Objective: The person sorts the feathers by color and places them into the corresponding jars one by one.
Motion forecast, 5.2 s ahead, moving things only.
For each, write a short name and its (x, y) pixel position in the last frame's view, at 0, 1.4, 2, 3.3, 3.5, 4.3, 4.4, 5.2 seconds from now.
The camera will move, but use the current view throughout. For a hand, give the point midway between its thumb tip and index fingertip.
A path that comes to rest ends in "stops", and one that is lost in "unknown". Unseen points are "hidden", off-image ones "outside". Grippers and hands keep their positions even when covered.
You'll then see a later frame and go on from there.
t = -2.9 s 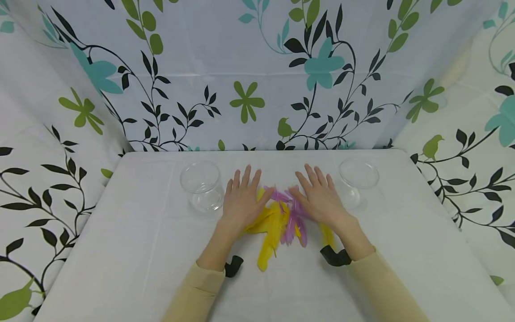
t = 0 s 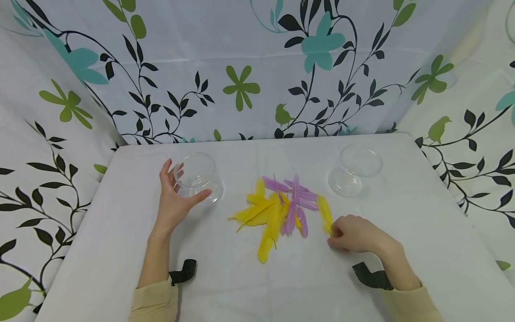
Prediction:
yellow feather: (325, 214) (299, 187) (262, 179) (199, 184) (201, 188) (199, 192) stops
left hand: (187, 175) (196, 181) stops
right hand: (329, 244) (313, 210) (288, 193) (218, 188) (216, 187) (238, 187) (243, 188) (273, 200)

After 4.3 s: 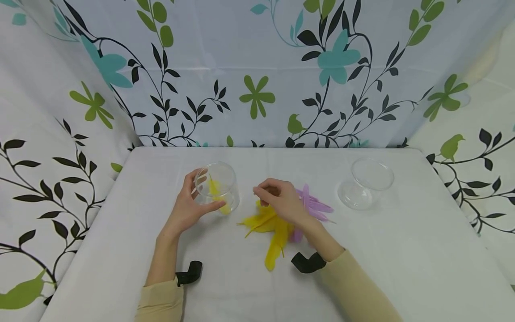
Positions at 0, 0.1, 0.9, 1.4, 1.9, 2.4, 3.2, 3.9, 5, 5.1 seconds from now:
yellow feather: hidden hidden hidden hidden (278, 226) (278, 226) (265, 222) (264, 191) (232, 178) (232, 178)
right hand: (251, 192) (256, 192) (285, 206) (283, 232) (281, 247) (279, 252) (284, 245) (281, 221) (256, 199) (255, 197)

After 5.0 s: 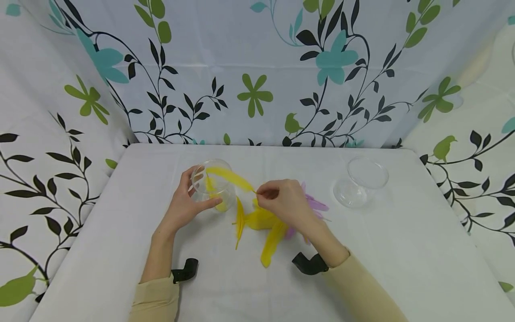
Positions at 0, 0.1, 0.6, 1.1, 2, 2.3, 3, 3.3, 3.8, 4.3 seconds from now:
yellow feather: (229, 176) (229, 176) (226, 175) (218, 178) (211, 186) stops
right hand: (253, 197) (252, 195) (246, 189) (233, 183) (220, 181) (234, 182) (272, 203) (282, 207) (283, 211) (282, 213)

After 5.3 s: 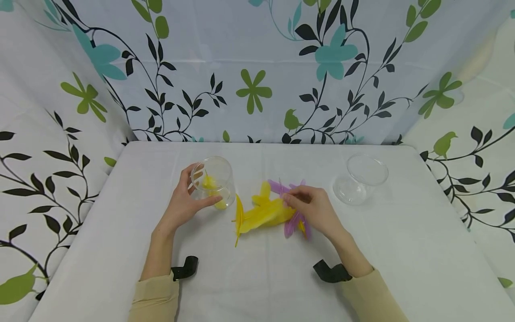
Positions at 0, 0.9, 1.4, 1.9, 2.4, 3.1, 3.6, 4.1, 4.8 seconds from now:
yellow feather: (259, 217) (244, 182) (231, 168) (219, 173) (215, 184) (218, 185) stops
right hand: (280, 197) (269, 163) (254, 152) (234, 159) (223, 177) (264, 185) (295, 199) (304, 222) (302, 239)

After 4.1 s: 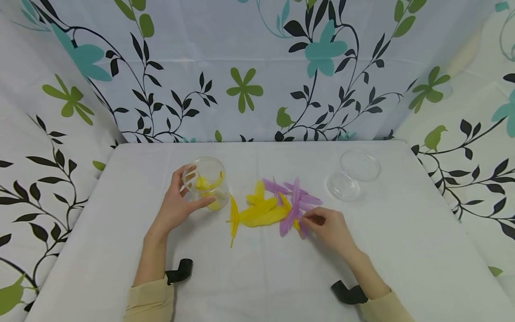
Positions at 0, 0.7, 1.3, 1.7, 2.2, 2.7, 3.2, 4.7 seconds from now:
yellow feather: (291, 213) (291, 213) (286, 207) (279, 197) (257, 179) (231, 171) (212, 180) hidden
right hand: (298, 221) (296, 238) (296, 231) (292, 219) (273, 202) (251, 190) (229, 182) (246, 187)

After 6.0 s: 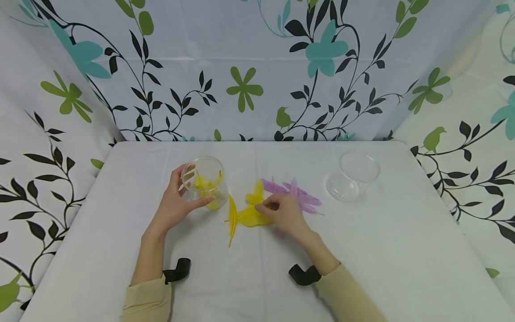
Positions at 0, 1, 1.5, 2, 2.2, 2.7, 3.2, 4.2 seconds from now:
yellow feather: (233, 218) (235, 216) (240, 215) (246, 199) (252, 186) (217, 177) (207, 177) (206, 187)
right hand: (254, 209) (242, 237) (250, 237) (247, 226) (248, 216) (231, 198) (221, 189) (219, 190)

